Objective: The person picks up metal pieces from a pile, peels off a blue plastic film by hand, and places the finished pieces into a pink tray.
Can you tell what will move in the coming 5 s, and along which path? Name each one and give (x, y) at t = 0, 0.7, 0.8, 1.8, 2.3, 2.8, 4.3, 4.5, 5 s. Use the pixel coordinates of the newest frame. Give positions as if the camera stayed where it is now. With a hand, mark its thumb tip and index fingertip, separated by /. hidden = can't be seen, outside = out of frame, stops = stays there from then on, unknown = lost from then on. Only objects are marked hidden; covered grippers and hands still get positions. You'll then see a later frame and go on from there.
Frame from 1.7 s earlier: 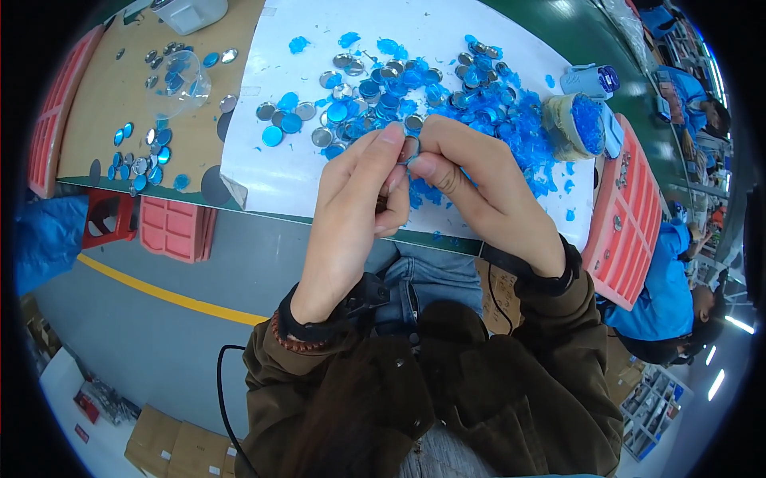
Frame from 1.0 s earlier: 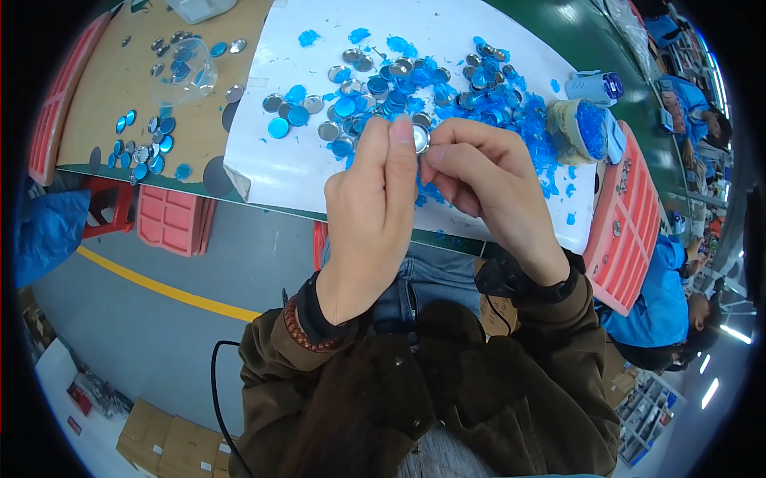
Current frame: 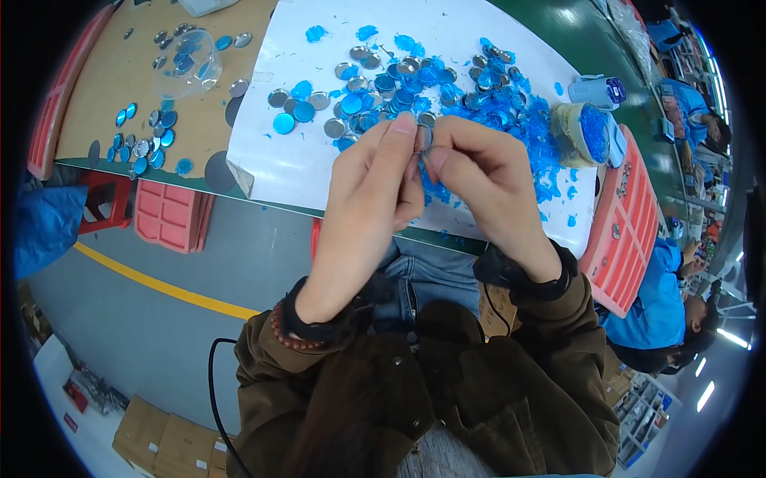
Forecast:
round metal disc: (421, 139) (418, 136) (418, 136) (413, 142) (404, 156) (434, 148) (405, 181) (416, 186) (424, 202)
bunch of silver metal discs: hidden hidden hidden (383, 200) (364, 201) hidden hidden hidden hidden
left hand: (396, 115)/(407, 162) (404, 114)/(409, 163) (403, 114)/(409, 164) (397, 121)/(396, 175) (393, 141)/(374, 186) (429, 168)/(405, 159) (398, 189)/(384, 185) (398, 193)/(386, 190) (399, 208)/(388, 205)
right hand: (438, 153)/(441, 176) (418, 168)/(437, 168) (419, 169)/(438, 167) (423, 159)/(436, 173) (451, 138)/(462, 139) (459, 147)/(476, 174) (435, 186)/(435, 172) (441, 199)/(435, 173) (452, 214)/(453, 192)

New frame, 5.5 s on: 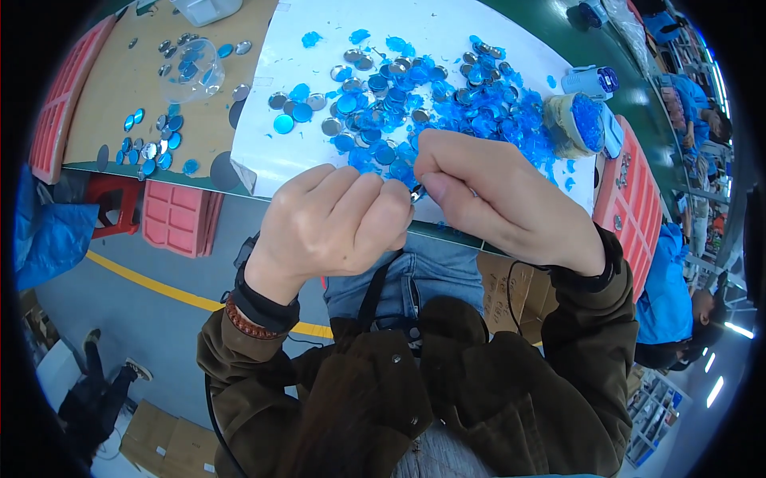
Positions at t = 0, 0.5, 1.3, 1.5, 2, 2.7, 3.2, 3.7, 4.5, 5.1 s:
round metal disc: (416, 192) (418, 192) (415, 185) (420, 186) (416, 169) (396, 160) (388, 173) (409, 159) (418, 208) (316, 179)
blue plastic film piece: hidden hidden hidden hidden hidden (399, 177) hidden hidden (439, 207) hidden
left hand: (397, 197)/(384, 193) (397, 196)/(385, 193) (400, 193)/(378, 190) (402, 189)/(383, 187) (389, 174)/(381, 176) (387, 171)/(379, 159) (378, 183)/(369, 174) (405, 177)/(387, 172) (389, 182)/(390, 231) (292, 164)/(330, 200)
right hand: (432, 193)/(442, 189) (435, 190)/(444, 195) (431, 178)/(435, 190) (433, 177)/(436, 185) (434, 166)/(442, 170) (425, 155)/(415, 197) (396, 166)/(428, 193) (421, 160)/(439, 190) (463, 189)/(480, 215) (446, 108)/(459, 100)

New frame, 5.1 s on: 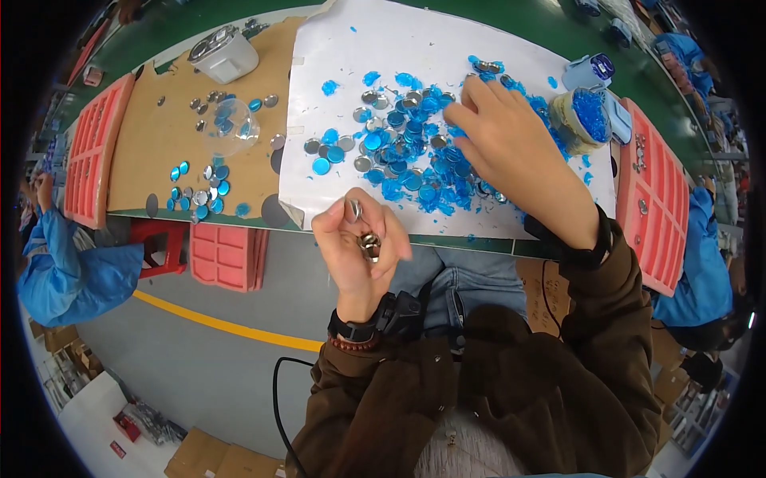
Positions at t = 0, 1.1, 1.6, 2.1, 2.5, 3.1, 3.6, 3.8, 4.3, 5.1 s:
round metal disc: hidden (367, 196) (376, 203) (375, 190) (335, 208) hidden hidden hidden hidden hidden
round metal disc: hidden hidden hidden hidden hidden (367, 117) (365, 158) (380, 161) (392, 179) (389, 172)
bunch of silver metal discs: (370, 246) (369, 241) (357, 237) (345, 234) (336, 231) hidden hidden hidden hidden hidden
left hand: (333, 200)/(369, 227) (349, 190)/(378, 210) (360, 186)/(379, 214) (353, 180)/(375, 208) (325, 193)/(329, 213) (333, 163)/(351, 159) (344, 157)/(363, 172) (360, 159)/(374, 175) (371, 172)/(390, 173) (369, 162)/(392, 182)
right hand: (456, 132)/(465, 123) (384, 201)/(368, 189) (398, 212)/(389, 203) (395, 205)/(384, 187) (425, 135)/(419, 118) (373, 120)/(371, 106) (404, 138)/(404, 124) (390, 145)/(396, 153) (400, 156)/(400, 176) (398, 175)/(406, 189)

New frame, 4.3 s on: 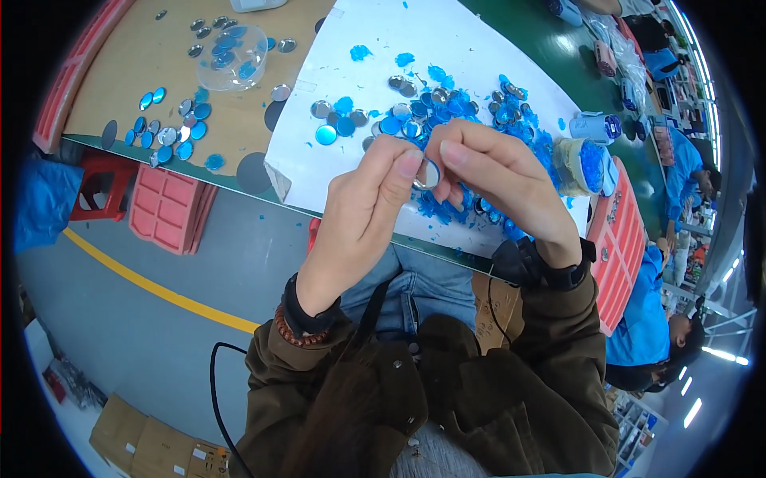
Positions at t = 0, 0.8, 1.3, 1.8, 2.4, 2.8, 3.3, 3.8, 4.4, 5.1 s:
round metal disc: (426, 174) (424, 166) (423, 167) (418, 161) (416, 162) (421, 164) (402, 175) (417, 186) stops
bunch of silver metal discs: hidden hidden (402, 199) (400, 197) (396, 195) (385, 201) (372, 207) (382, 212) (386, 215) hidden
left hand: (406, 160)/(418, 167) (406, 147)/(419, 177) (407, 150)/(417, 184) (400, 151)/(403, 172) (403, 150)/(410, 188) (401, 144)/(412, 178) (393, 165)/(380, 200) (407, 165)/(390, 204) (410, 165)/(390, 208) unknown
right hand: (450, 155)/(436, 175) (440, 174)/(433, 190) (434, 176)/(440, 193) (442, 171)/(437, 196) (443, 177)/(441, 191) (436, 176)/(447, 194) (437, 184)/(437, 177) (437, 185)/(432, 183) (440, 185)/(436, 182) (443, 188)/(438, 186)

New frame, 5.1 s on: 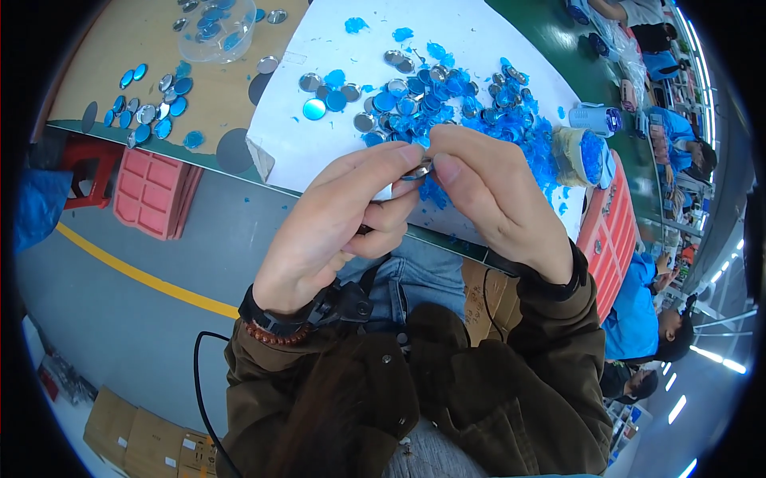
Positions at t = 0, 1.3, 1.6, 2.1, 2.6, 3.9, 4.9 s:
right hand: (443, 168)/(437, 167) (436, 168)/(440, 178) (443, 171)/(443, 183) (443, 160)/(438, 163) (458, 162)/(445, 163) (425, 165)/(432, 170) (431, 176)/(443, 203)

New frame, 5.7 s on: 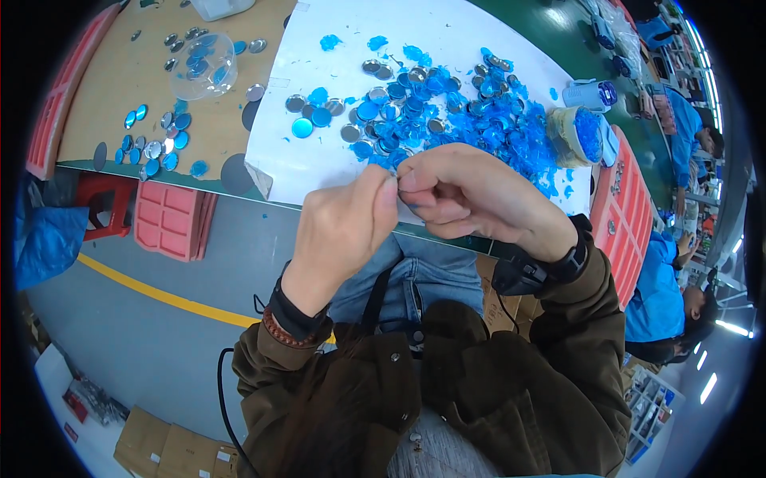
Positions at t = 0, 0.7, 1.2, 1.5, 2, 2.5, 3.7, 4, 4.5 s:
round metal disc: (395, 177) (406, 158) (309, 154) (321, 162) hidden hidden hidden hidden hidden
round metal disc: hidden hidden hidden hidden (318, 151) (324, 159) (325, 173) (330, 167) (319, 168)
bunch of silver metal discs: hidden hidden (307, 174) (310, 203) (310, 189) (320, 188) (317, 195) (328, 190) (316, 193)
left hand: (394, 184)/(381, 191) (398, 162)/(392, 152) (302, 139)/(312, 175) (297, 141)/(311, 179) (298, 143)/(312, 179) (309, 145)/(322, 180) (306, 149)/(320, 186) (311, 147)/(332, 179) (295, 148)/(324, 170)
right hand: (412, 175)/(443, 200) (428, 159)/(450, 188) (422, 95)/(428, 87) (343, 92)/(344, 76) (342, 148)/(339, 130) (339, 162)/(346, 148) (351, 168)/(360, 163) (350, 173)/(348, 180) (357, 161)/(351, 167)

